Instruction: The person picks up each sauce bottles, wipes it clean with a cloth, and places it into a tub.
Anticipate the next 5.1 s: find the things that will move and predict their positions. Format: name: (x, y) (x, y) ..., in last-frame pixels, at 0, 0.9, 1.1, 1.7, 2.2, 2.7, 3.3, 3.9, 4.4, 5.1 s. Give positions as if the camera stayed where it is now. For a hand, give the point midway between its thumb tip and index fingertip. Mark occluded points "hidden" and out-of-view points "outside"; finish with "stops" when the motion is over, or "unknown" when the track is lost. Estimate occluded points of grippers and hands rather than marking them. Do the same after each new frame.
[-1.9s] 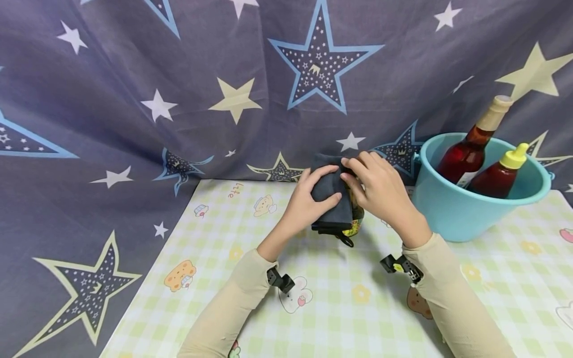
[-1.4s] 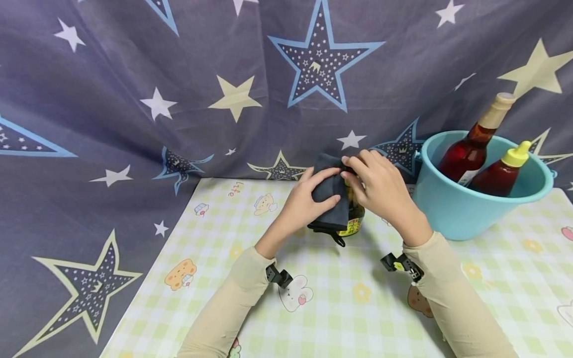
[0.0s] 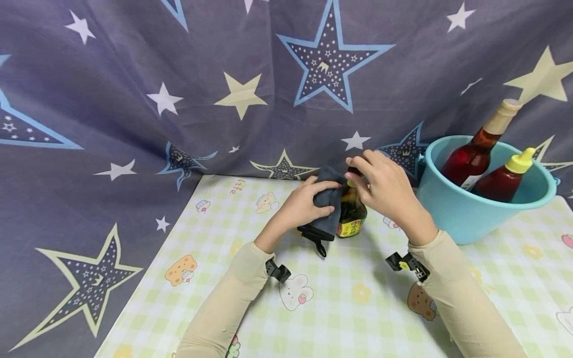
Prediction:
dark grey folded cloth: (323, 207) (321, 209) (320, 211) (319, 221) (314, 207) (321, 187) (336, 196) (336, 200) (332, 203) (330, 204)
left hand: (330, 196) (326, 199) (325, 201) (324, 212) (319, 197) (320, 168) (333, 174) (336, 180) (335, 185) (334, 189)

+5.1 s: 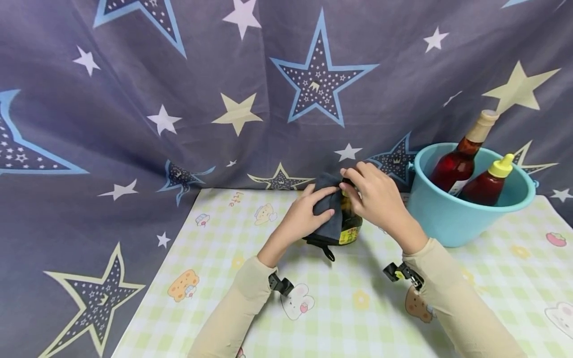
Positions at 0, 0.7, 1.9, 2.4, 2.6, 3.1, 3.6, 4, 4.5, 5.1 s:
dark grey folded cloth: (326, 213) (323, 215) (321, 216) (319, 218) (318, 219) (318, 227) (317, 230) (311, 215) (303, 196) (300, 196)
left hand: (329, 198) (327, 202) (326, 204) (323, 207) (323, 207) (322, 215) (321, 219) (316, 205) (305, 181) (302, 180)

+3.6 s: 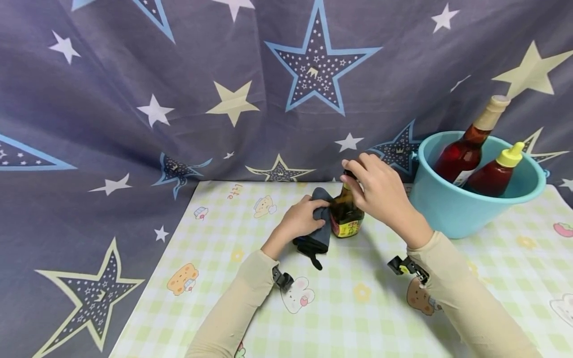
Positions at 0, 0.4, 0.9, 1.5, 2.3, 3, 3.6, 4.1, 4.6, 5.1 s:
dark grey folded cloth: (317, 224) (311, 209) (301, 189) (299, 190) (303, 207) (295, 209) (290, 207) stops
dark sauce bottle with yellow label: (346, 211) (345, 211) (346, 211) (346, 212) (376, 175) (479, 134) (480, 161) (471, 173) (461, 174) (460, 175)
left hand: (321, 212) (315, 198) (304, 174) (301, 173) (307, 193) (300, 193) (295, 193) stops
right hand: (334, 173) (334, 172) (335, 176) (338, 181) (377, 126) (497, 63) (493, 112) (468, 143) (454, 160) (451, 166)

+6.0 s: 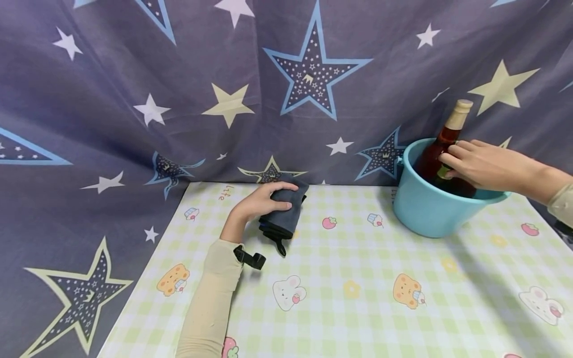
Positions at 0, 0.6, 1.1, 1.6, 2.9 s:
dark grey folded cloth: (283, 210) (281, 208) (283, 200) (277, 211) (263, 216)
left hand: (288, 196) (286, 193) (285, 188) (280, 202) (266, 207)

